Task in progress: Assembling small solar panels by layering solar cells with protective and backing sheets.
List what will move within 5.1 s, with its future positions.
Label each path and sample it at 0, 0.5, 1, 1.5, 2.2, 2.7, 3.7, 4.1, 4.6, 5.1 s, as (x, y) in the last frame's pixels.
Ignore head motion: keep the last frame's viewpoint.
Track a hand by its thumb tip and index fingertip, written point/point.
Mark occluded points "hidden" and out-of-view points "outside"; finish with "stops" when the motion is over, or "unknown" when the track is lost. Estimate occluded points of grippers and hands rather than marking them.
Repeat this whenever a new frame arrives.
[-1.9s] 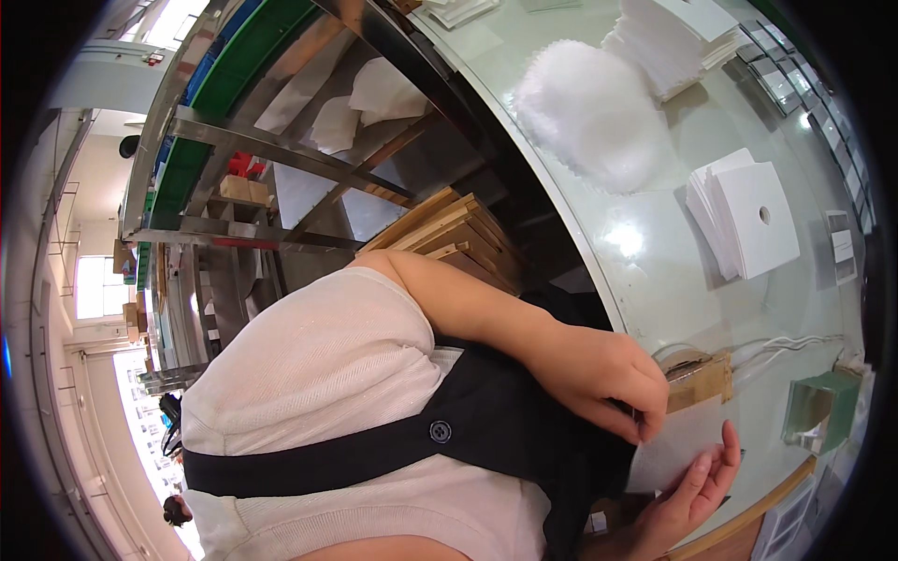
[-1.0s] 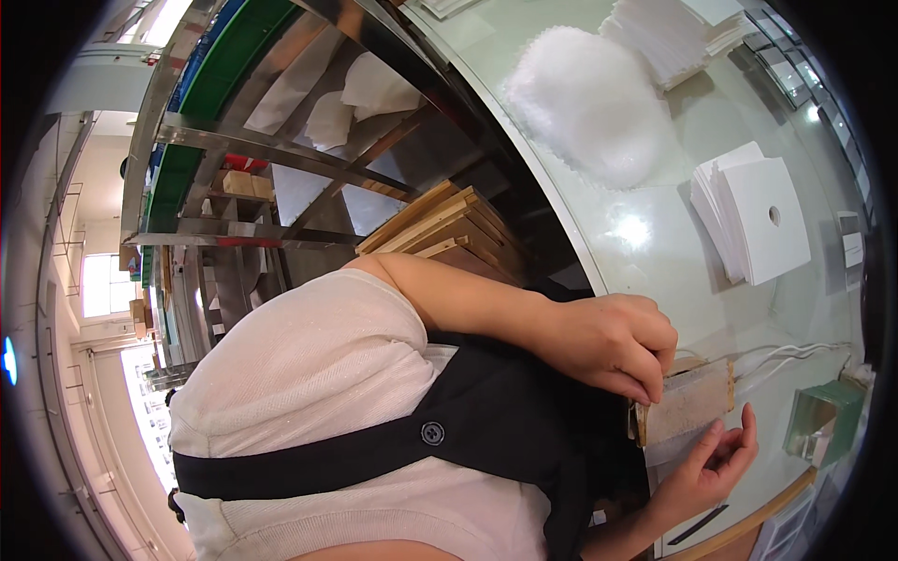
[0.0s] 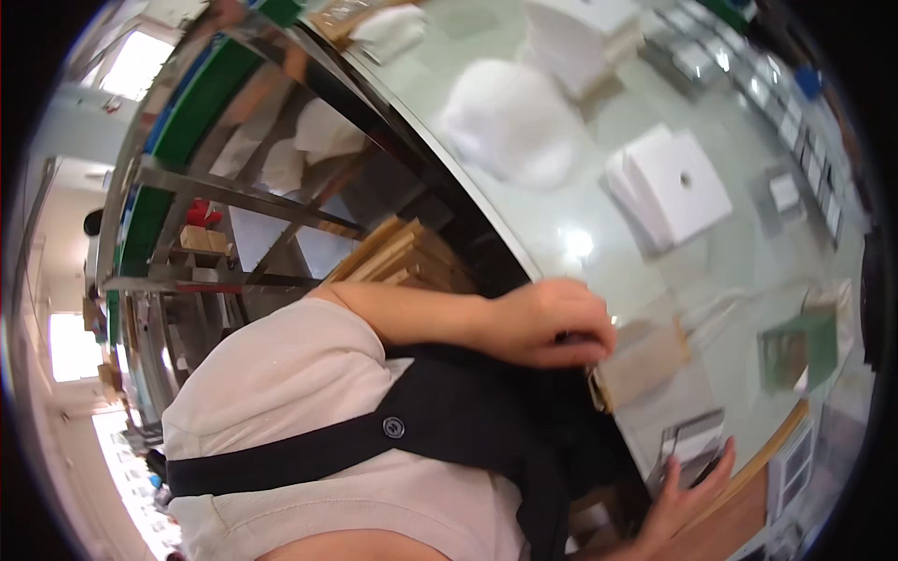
blue solar cell with gray striped back: (693, 442) (688, 449) (641, 377) (638, 370) (643, 369) (638, 367) stops
left hand: (599, 357)/(600, 350) (592, 353)/(595, 343) (600, 344)/(592, 334) (605, 367)/(598, 342) (609, 356)/(608, 337) stops
right hand: (686, 459)/(735, 444) (680, 464)/(734, 457) (630, 394)/(699, 352) (701, 392)/(711, 372) (695, 390)/(705, 367) (689, 392)/(702, 371) stops

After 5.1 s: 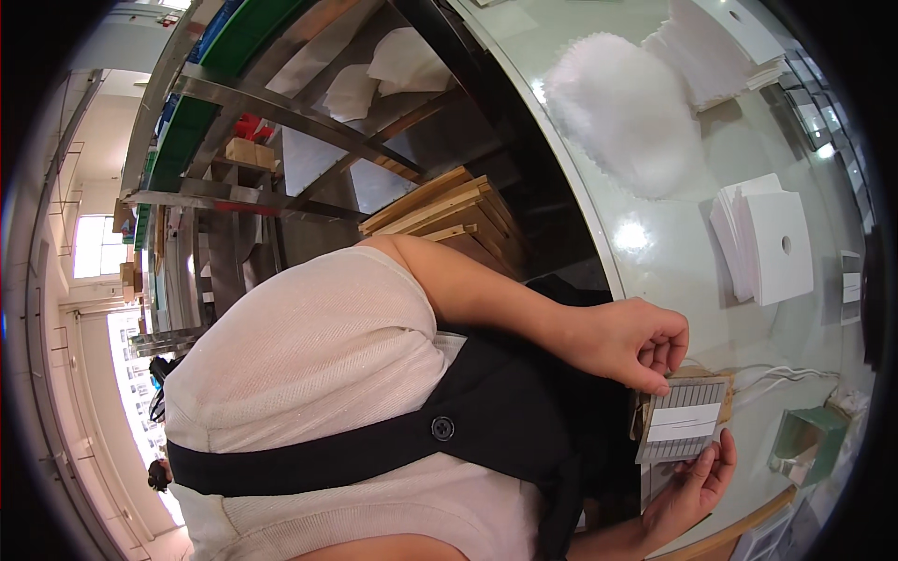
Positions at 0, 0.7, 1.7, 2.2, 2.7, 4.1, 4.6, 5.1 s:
white backing sheet with hole: (782, 247) (782, 247) (782, 250) (794, 257) (728, 429) (684, 420) (683, 419) (689, 438)
left hand: (662, 394)/(665, 369) (662, 394)/(666, 370) (655, 349)/(649, 338) (661, 341)/(662, 325) (693, 367)/(705, 362) (661, 389)/(676, 360) (654, 389)/(668, 374) (652, 393)/(659, 391)
right hand: (713, 452)/(727, 434) (712, 453)/(725, 435) (801, 288)/(819, 274) (817, 322)/(825, 306) (740, 493)/(752, 479) (709, 459)/(723, 447) (707, 459)/(715, 448) (705, 473)/(718, 461)

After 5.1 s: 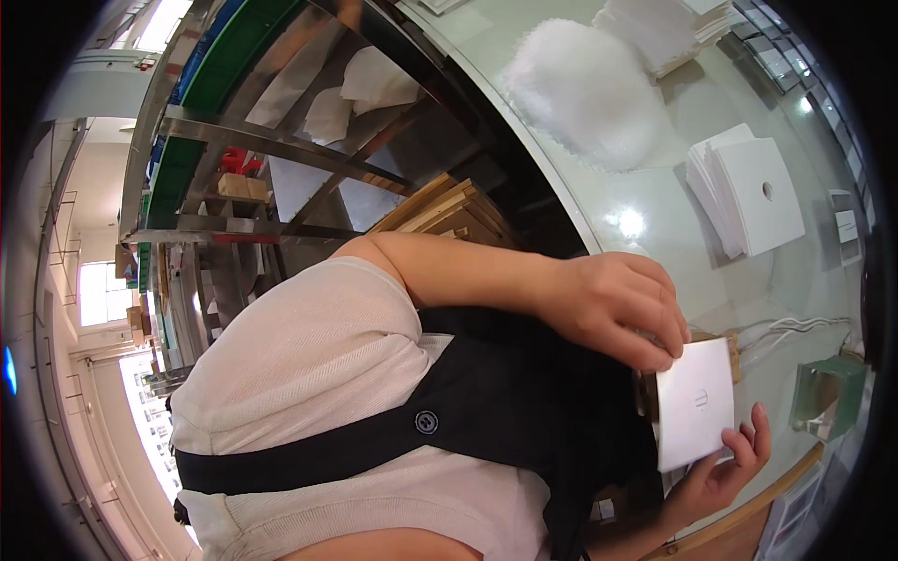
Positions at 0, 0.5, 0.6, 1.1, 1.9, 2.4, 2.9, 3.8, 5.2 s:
translucent protective film sheet: hidden (709, 395) (706, 398) (702, 395) (700, 404) (721, 377) (717, 372) (724, 384) (711, 368)
blue solar cell with gray striped back: hidden (709, 395) (707, 398) (702, 396) (701, 405) (723, 376) (720, 371) (727, 383) (718, 367)
white backing sheet with hole: (696, 401) (707, 395) (705, 398) (700, 395) (698, 397) (711, 370) (707, 365) (708, 381) (624, 206)
left hand: (651, 361)/(657, 358) (661, 370)/(684, 358) (658, 371)/(683, 362) (654, 373)/(675, 362) (655, 371)/(670, 364) (665, 359)/(682, 343) (657, 362)/(681, 344) (662, 363)/(702, 322) (721, 316)/(718, 313)
right hand: (724, 439)/(735, 424) (749, 442)/(756, 412) (750, 443)/(754, 411) (744, 443)/(749, 411) (747, 436)/(755, 409) (692, 438)/(690, 429) (693, 429)/(688, 424) (701, 446)/(700, 434) (698, 426)/(689, 438)

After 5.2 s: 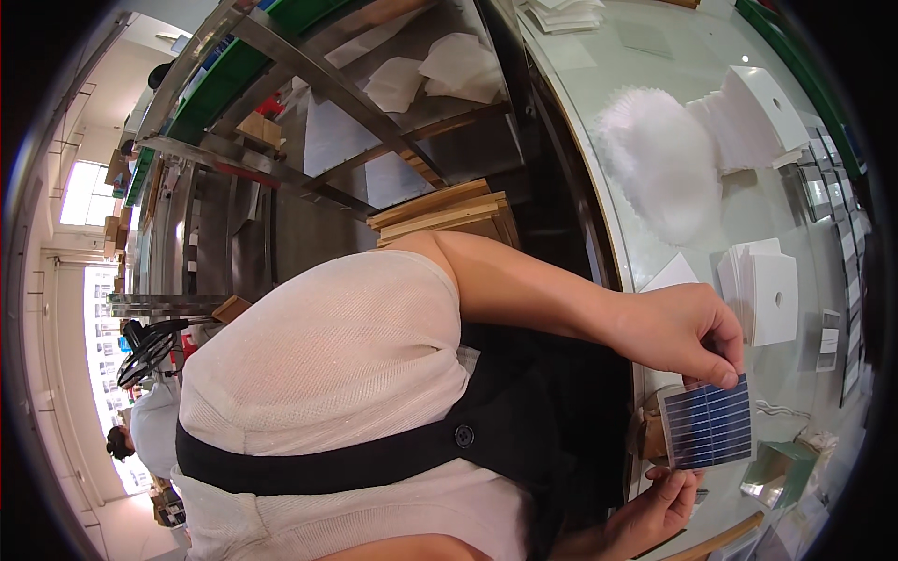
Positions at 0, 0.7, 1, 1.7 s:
right hand: (679, 469)/(667, 479) (681, 474)/(672, 462) stops

